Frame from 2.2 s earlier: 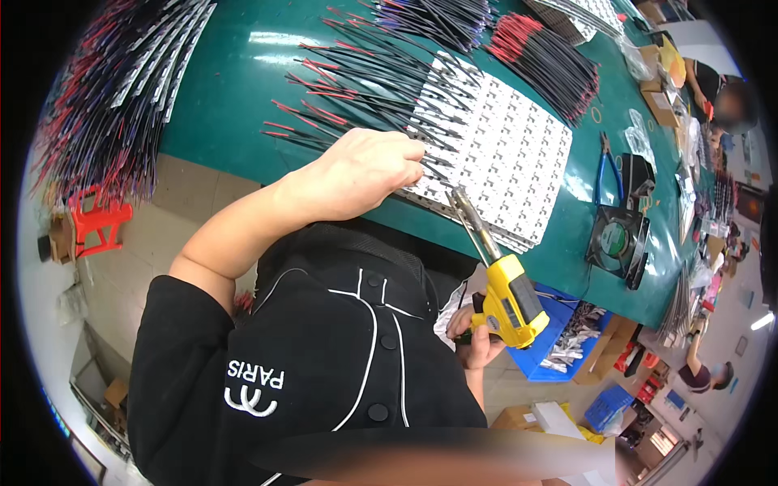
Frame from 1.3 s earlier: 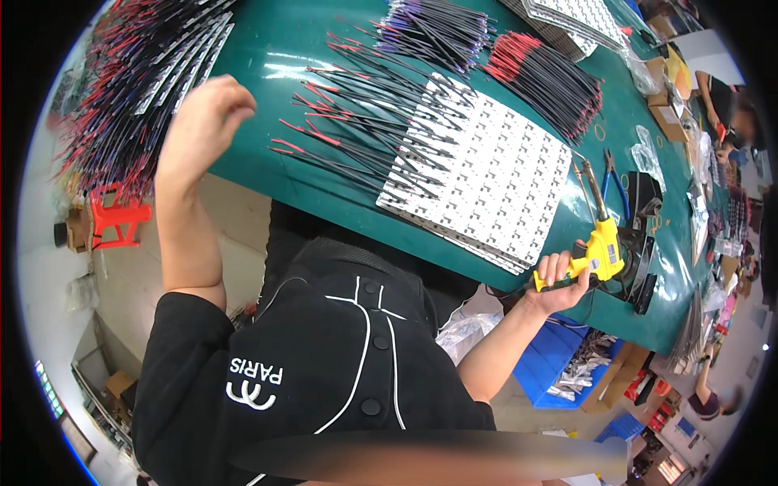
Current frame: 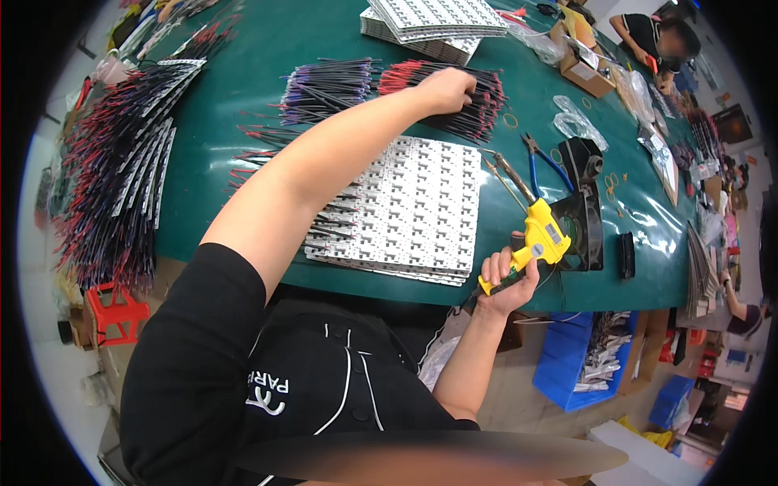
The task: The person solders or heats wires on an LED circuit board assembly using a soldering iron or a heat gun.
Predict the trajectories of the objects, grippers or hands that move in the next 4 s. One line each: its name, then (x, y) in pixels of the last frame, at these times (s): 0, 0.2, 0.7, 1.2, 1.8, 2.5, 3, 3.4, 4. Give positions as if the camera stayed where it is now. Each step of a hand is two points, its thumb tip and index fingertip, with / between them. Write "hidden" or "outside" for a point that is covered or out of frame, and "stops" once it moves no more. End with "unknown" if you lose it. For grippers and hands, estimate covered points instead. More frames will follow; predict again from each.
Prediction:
yellow soldering gun: (541, 228) (543, 229) (541, 229) (543, 227) (542, 231) (544, 228) (542, 228) (533, 273) (458, 328)
small bunch of black wires with red tips: (452, 89) (447, 53) (199, 103) (171, 175) (343, 146) (157, 198) (339, 142) (310, 237) (313, 235)
left hand: (468, 102)/(470, 92) (465, 56)/(466, 53) (145, 25)/(173, 20) (165, 151)/(176, 143) (362, 176)/(365, 168) (177, 155)/(181, 120) (370, 135)/(371, 124) (338, 245)/(345, 229) (340, 249)/(341, 237)
right hand: (537, 259)/(518, 233) (538, 258)/(519, 232) (540, 257)/(519, 231) (542, 257)/(521, 231) (540, 259)/(521, 232) (541, 259)/(521, 231) (540, 257)/(521, 231) (524, 311)/(503, 279) (432, 365)/(435, 333)

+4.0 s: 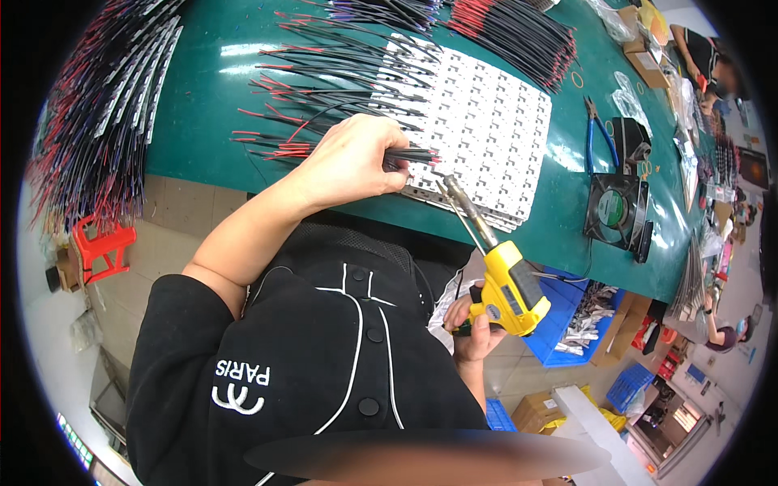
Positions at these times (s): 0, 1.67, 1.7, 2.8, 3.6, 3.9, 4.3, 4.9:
yellow soldering gun: (508, 279) (490, 282) (490, 282) (540, 276) (586, 206) (586, 168) (559, 153) (545, 149)
small bunch of black wires with red tips: (362, 152) (363, 152) (363, 152) (263, 56) (406, 34) (412, 44) (415, 49) (416, 51)
left hand: (394, 173)/(396, 159) (393, 173)/(396, 160) (393, 173)/(396, 160) (262, 36)/(276, 29) (457, 38)/(451, 23) (460, 52)/(454, 41) (455, 60)/(453, 52) (455, 63)/(449, 56)
right hand: (480, 316)/(480, 280) (465, 318)/(460, 300) (464, 318)/(459, 301) (511, 309)/(506, 273) (565, 238)/(551, 202) (563, 198)/(552, 168) (539, 183)/(527, 158) (523, 180)/(512, 170)

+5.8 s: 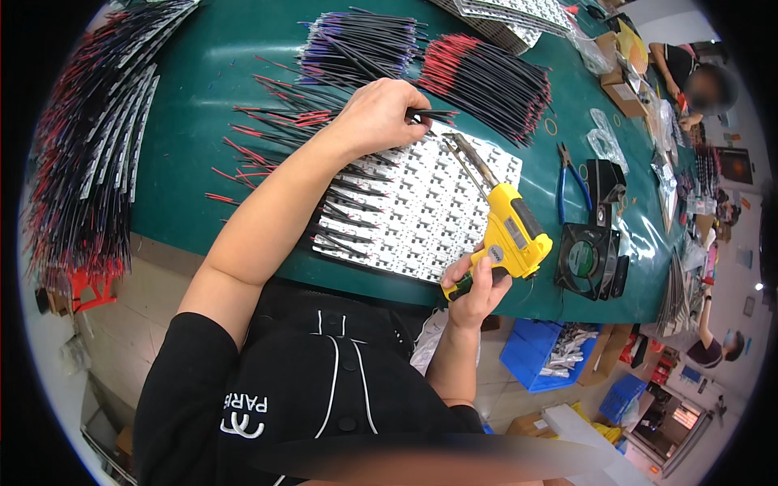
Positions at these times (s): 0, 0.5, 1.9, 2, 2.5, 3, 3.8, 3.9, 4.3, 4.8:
yellow soldering gun: (509, 224) (517, 221) (507, 223) (505, 222) (511, 223) (504, 221) (518, 229) (523, 232) (522, 239) (522, 239)
small bunch of black wires with red tips: (383, 117) (383, 115) (383, 113) (382, 113) (384, 112) (384, 112) (391, 79) (378, 114) (380, 123) (377, 125)
left hand: (420, 130)/(420, 117) (422, 127)/(419, 116) (419, 129)/(420, 117) (419, 126)/(422, 115) (424, 121)/(425, 111) (424, 120)/(426, 110) (443, 59)/(441, 49) (438, 108)/(440, 96) (443, 130)/(442, 116) (428, 137)/(421, 125)
right hand: (485, 259)/(478, 244) (492, 257)/(483, 242) (484, 255)/(476, 244) (483, 255)/(474, 243) (487, 257)/(479, 245) (479, 254)/(473, 238) (493, 261)/(490, 230) (496, 264)/(493, 233) stops

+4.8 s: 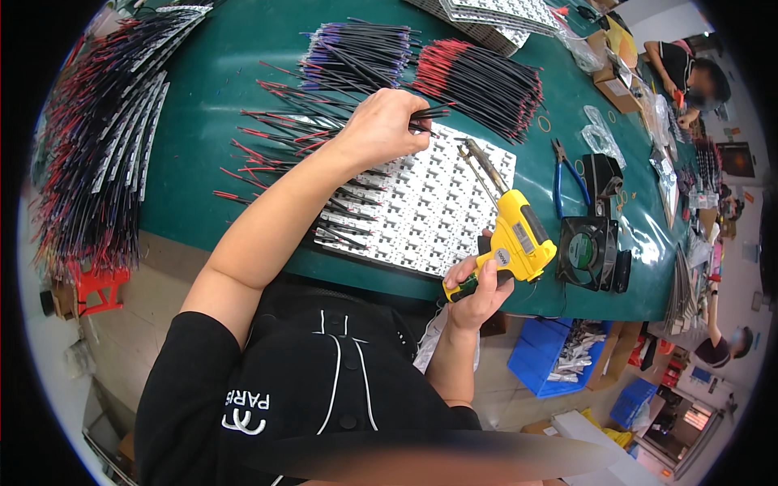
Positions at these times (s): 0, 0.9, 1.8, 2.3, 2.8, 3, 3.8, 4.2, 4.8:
yellow soldering gun: (518, 228) (518, 226) (497, 223) (505, 231) (500, 228) (499, 227) (514, 239) (513, 241) (502, 241)
small bunch of black wires with red tips: (374, 125) (380, 112) (381, 121) (384, 122) (384, 114) (384, 114) (381, 95) (370, 128) (373, 139)
left hand: (423, 135)/(416, 124) (423, 129)/(418, 117) (416, 138)/(411, 130) (417, 138)/(413, 132) (416, 138)/(414, 129) (416, 138)/(417, 129) (423, 108)/(424, 98) (420, 129)/(416, 118) (412, 152)/(404, 143)
right hand: (493, 259)/(491, 231) (493, 257)/(490, 230) (470, 256)/(467, 246) (480, 265)/(485, 242) (469, 264)/(477, 248) (469, 262)/(474, 249) (486, 271)/(488, 246) (486, 274)/(485, 246) (476, 274)/(475, 251)

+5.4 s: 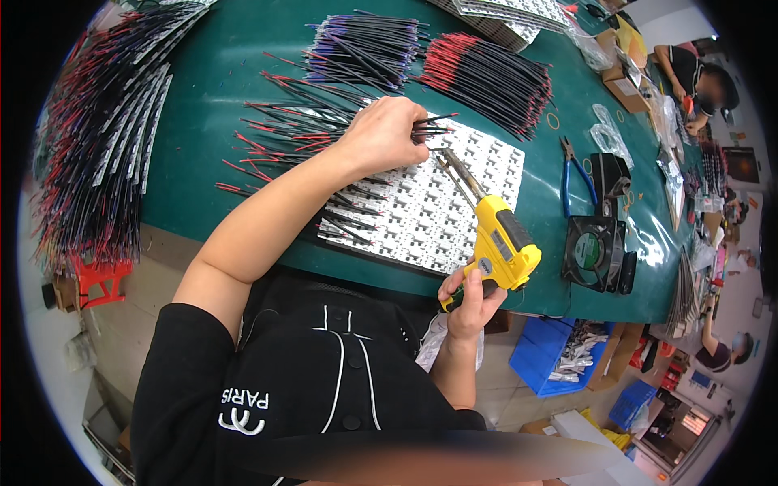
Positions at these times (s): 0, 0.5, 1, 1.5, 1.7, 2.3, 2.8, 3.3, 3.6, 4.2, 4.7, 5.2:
yellow soldering gun: (501, 236) (510, 241) (500, 239) (509, 245) (516, 252) (507, 257) (501, 254) (495, 253) (503, 259) (492, 255) (512, 262) (501, 266)
small bunch of black wires with red tips: (379, 131) (379, 129) (379, 129) (379, 131) (364, 105) (374, 144) (372, 144) (371, 145) (371, 143) (375, 138) (380, 132) (347, 66)
left hand: (417, 146)/(410, 139) (417, 146)/(409, 140) (418, 147)/(412, 140) (417, 146)/(413, 137) (413, 82)/(407, 78) (421, 157)/(413, 146) (416, 156)/(406, 147) (415, 159)/(407, 148) (415, 157)/(406, 147) (416, 156)/(409, 147) (417, 154)/(412, 144) (366, 72)/(377, 67)
right hand: (472, 270)/(474, 259) (485, 275)/(489, 255) (471, 275)/(473, 263) (480, 280)/(489, 258) (487, 283)/(491, 261) (478, 289)/(480, 265) (470, 288)/(476, 269) (464, 288)/(474, 270) (476, 294)/(486, 270) (463, 292)/(468, 276) (483, 294)/(486, 276) (473, 296)/(472, 281)

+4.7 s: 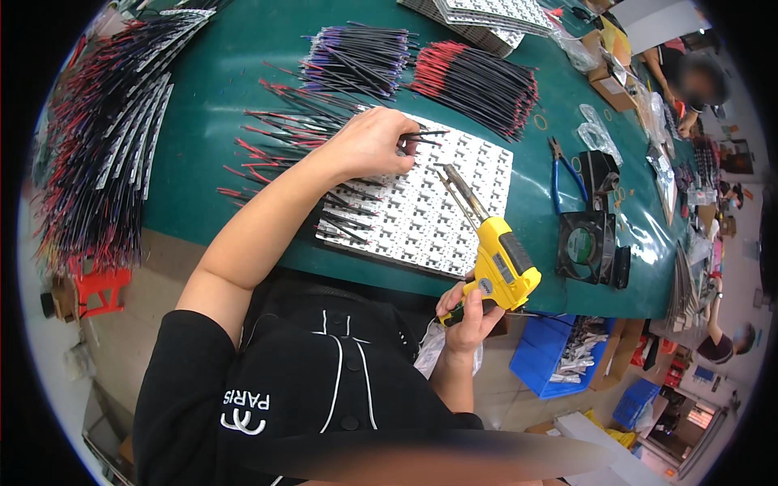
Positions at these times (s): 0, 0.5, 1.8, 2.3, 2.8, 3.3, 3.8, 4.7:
yellow soldering gun: (501, 256) (491, 261) (498, 262) (487, 262) (480, 262) (489, 268) (484, 266) (482, 269)
small bunch of black wires with red tips: (370, 139) (337, 76) (358, 165) (357, 171) (361, 170) (363, 168) stops
left hand: (405, 158)/(400, 148) (354, 81)/(364, 77) (401, 171)/(398, 163) (401, 175)/(398, 168) stops
right hand: (474, 288)/(477, 272) (465, 291)/(463, 277) (467, 294)/(471, 268) (461, 296)/(465, 276) (454, 296)/(454, 282) (461, 303)/(477, 276) (455, 300)/(470, 273) (453, 303)/(461, 282)

